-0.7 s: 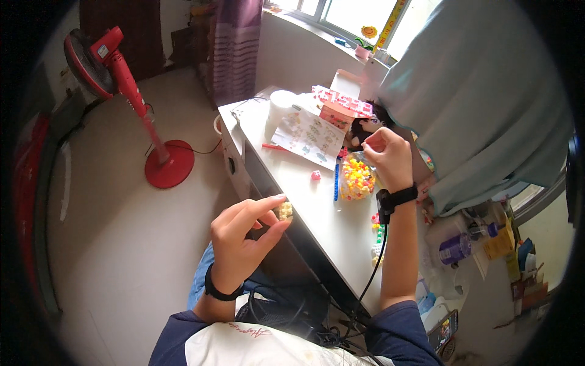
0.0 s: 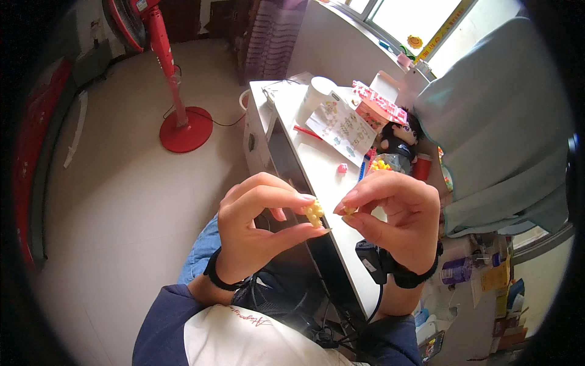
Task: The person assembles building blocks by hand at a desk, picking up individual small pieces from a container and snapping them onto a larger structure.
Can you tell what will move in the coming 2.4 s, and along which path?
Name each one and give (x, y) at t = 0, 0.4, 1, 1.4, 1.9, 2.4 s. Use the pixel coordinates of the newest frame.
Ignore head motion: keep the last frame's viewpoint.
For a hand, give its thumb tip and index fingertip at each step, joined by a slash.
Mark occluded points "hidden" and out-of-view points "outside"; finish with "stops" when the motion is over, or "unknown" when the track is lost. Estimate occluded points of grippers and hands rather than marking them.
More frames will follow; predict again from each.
pale yellow building block assembly: (314, 213) (304, 213) stops
left hand: (320, 229)/(309, 200) (309, 230)/(294, 200) stops
right hand: (350, 214)/(345, 197) (335, 224)/(327, 207) (325, 220)/(318, 207) (317, 224)/(310, 212) (314, 222)/(310, 207) (319, 221)/(310, 210)

